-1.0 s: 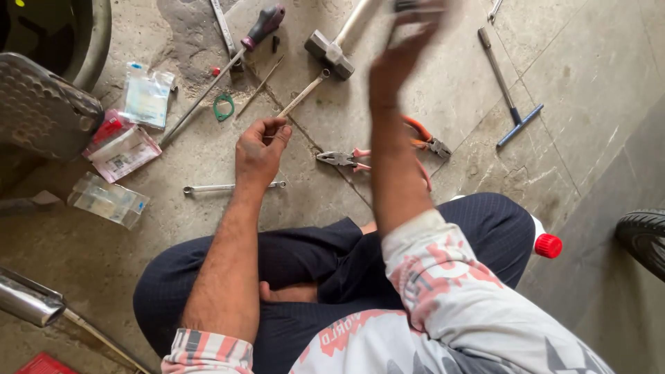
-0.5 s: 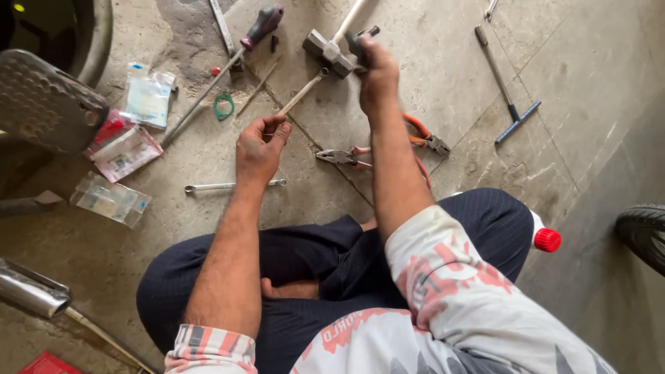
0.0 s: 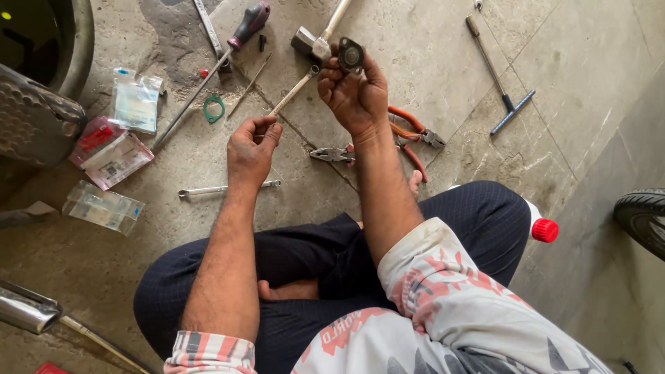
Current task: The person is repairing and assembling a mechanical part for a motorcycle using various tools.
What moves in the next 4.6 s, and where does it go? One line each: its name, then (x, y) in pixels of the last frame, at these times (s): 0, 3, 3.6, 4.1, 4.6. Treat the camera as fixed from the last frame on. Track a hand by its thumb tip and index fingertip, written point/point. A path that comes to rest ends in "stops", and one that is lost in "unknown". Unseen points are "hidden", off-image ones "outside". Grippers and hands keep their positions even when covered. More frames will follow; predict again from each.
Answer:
dark metal chain tensioner with oval flange: (350, 56) (328, 48) (328, 49) (405, 13) (371, 53)
right hand: (365, 51)/(333, 45) (360, 32)/(380, 7) (339, 49)/(347, 30) (382, 27)/(389, 9) unknown

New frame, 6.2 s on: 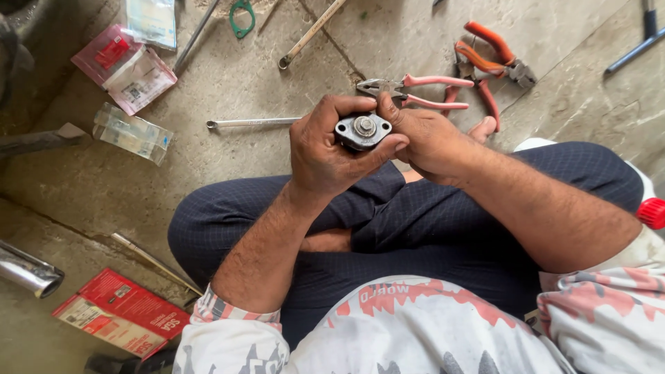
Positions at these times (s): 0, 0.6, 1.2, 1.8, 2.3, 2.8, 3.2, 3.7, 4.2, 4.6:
dark metal chain tensioner with oval flange: (363, 129) (361, 125) (359, 117) (234, 68) (258, 66) (274, 72) (303, 92) (315, 101) (316, 90) (315, 92)
long silver ring spanner: (317, 27) (317, 27) (317, 27) (317, 27) (317, 27) (363, 113) (330, 205) (307, 213) (317, 200) (321, 187)
left hand: (403, 146)/(369, 107) (401, 140)/(368, 102) (394, 130)/(361, 96) (267, 65)/(240, 44) (286, 65)/(263, 49) (301, 77)/(280, 50) (323, 91)/(307, 65) (336, 91)/(313, 71) (335, 92)/(304, 51) (331, 94)/(309, 54)
right hand: (387, 96)/(379, 140) (386, 94)/(383, 141) (380, 92)/(384, 116) (370, 85)/(372, 68) (344, 76)/(316, 44) (366, 73)/(366, 70) (353, 139)/(347, 146) (330, 162)/(316, 173) (333, 150)/(322, 162) (337, 143)/(327, 154)

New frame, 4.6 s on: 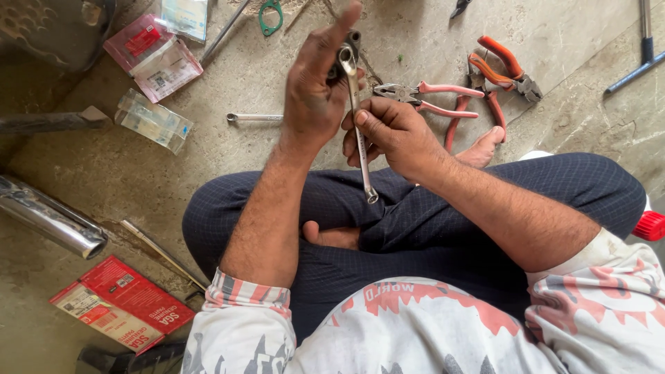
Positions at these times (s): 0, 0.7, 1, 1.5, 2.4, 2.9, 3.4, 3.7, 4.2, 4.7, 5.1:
dark metal chain tensioner with oval flange: (345, 55) (339, 41) (339, 40) (350, 52) (343, 65) stops
long silver ring spanner: (357, 126) (362, 116) (357, 118) (342, 123) (340, 126) (344, 126) (344, 125) (349, 126) (351, 125) (360, 126) (364, 125)
left hand: (357, 64)/(348, 8) (353, 81)/(323, 9) (358, 66)/(318, 10) (357, 70)/(340, 15) (351, 82)/(338, 36) (338, 71)/(341, 48) stops
right hand: (359, 114)/(347, 128) (358, 104)/(348, 119) (355, 104)/(343, 119) (345, 110)/(331, 114) (344, 103)/(333, 118) (346, 105)/(336, 120) (346, 103)/(335, 117) (348, 104)/(339, 119) (350, 104)/(341, 122) (354, 105)/(348, 123) (357, 105)/(351, 123)

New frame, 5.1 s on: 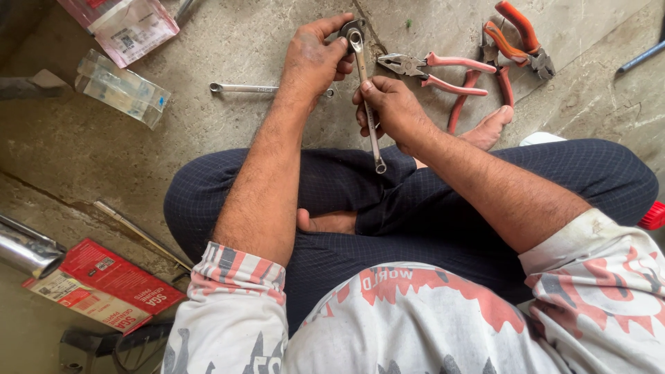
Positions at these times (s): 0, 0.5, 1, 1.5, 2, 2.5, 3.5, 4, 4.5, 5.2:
dark metal chain tensioner with oval flange: (352, 33) (351, 37) (349, 43) (341, 41) (337, 35) (346, 44) (370, 35) (364, 25) (364, 22) (371, 23)
long silver ring spanner: (368, 103) (365, 105) (359, 109) (340, 108) (320, 100) (320, 86) (355, 48) (350, 40) (304, 72) (304, 69)
pink-handled combination pliers: (433, 71) (433, 71) (433, 71) (433, 71) (428, 79) (401, 61) (402, 32) (402, 33) (400, 33) (403, 39)
left hand: (342, 41)/(346, 14) (343, 50)/(342, 24) (360, 64)/(337, 26) (350, 61)/(330, 22) (344, 56)/(325, 19) (346, 61)/(339, 19) (365, 42)/(374, 25) (365, 40)/(357, 19) (365, 33)/(363, 14) (360, 38)/(362, 17)
right hand: (365, 81)/(357, 102) (363, 82)/(356, 104) (357, 87)/(348, 109) (357, 87)/(362, 92) (428, 82)/(432, 56) (393, 41)/(391, 30) (382, 32)/(389, 14) (381, 29)/(388, 12) (379, 28)/(387, 13) (384, 32)/(389, 16)

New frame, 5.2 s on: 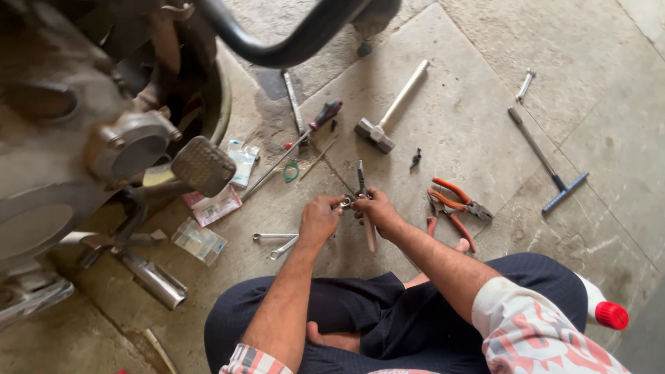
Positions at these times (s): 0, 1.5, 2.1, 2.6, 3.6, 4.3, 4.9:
dark metal chain tensioner with oval flange: (347, 201) (343, 208) (332, 210) stops
long silver ring spanner: (309, 229) (303, 236) stops
pink-handled combination pliers: (366, 206) (360, 211) (368, 208) (352, 226) (354, 209) (352, 212) (350, 214)
left hand: (341, 208)/(341, 197) (337, 221)/(337, 213) (334, 219)/(333, 213) (332, 220)/(331, 216) stops
right hand: (355, 204)/(357, 196) (349, 215)/(351, 205) (360, 208)/(358, 203) (357, 240)/(353, 223) (356, 228)/(354, 213) stops

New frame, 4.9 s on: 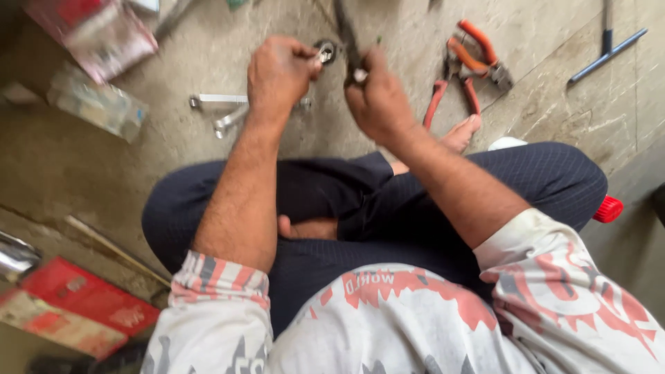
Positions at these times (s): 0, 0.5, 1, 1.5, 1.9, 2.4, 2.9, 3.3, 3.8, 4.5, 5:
long silver ring spanner: (273, 91) (272, 89) (272, 93) (272, 92) (272, 95) (271, 93) (270, 97) (267, 99) (268, 91) (266, 92) (293, 55)
pink-handled combination pliers: (354, 62) (352, 63) (352, 64) (360, 63) (350, 87) (360, 54) (345, 89) (351, 81) (357, 66) (344, 89) (356, 70)
left hand: (321, 62)/(315, 56) (319, 63)/(315, 58) (318, 63)/(315, 59) (316, 64)/(315, 64) (316, 64)/(316, 63) (316, 66)/(314, 65) (315, 67)/(313, 67) (312, 65)/(312, 65) (314, 66)/(314, 65) (314, 71)/(313, 70) (302, 59)/(304, 37)
right hand: (354, 86)/(360, 63) (352, 90)/(355, 66) (352, 86)/(357, 65) (353, 86)/(351, 60) (350, 88)/(353, 70) (350, 82)/(352, 56) (347, 93)/(345, 75) (349, 91)/(349, 76) (348, 90)/(342, 70) (346, 97)/(345, 77) (336, 57)/(332, 49)

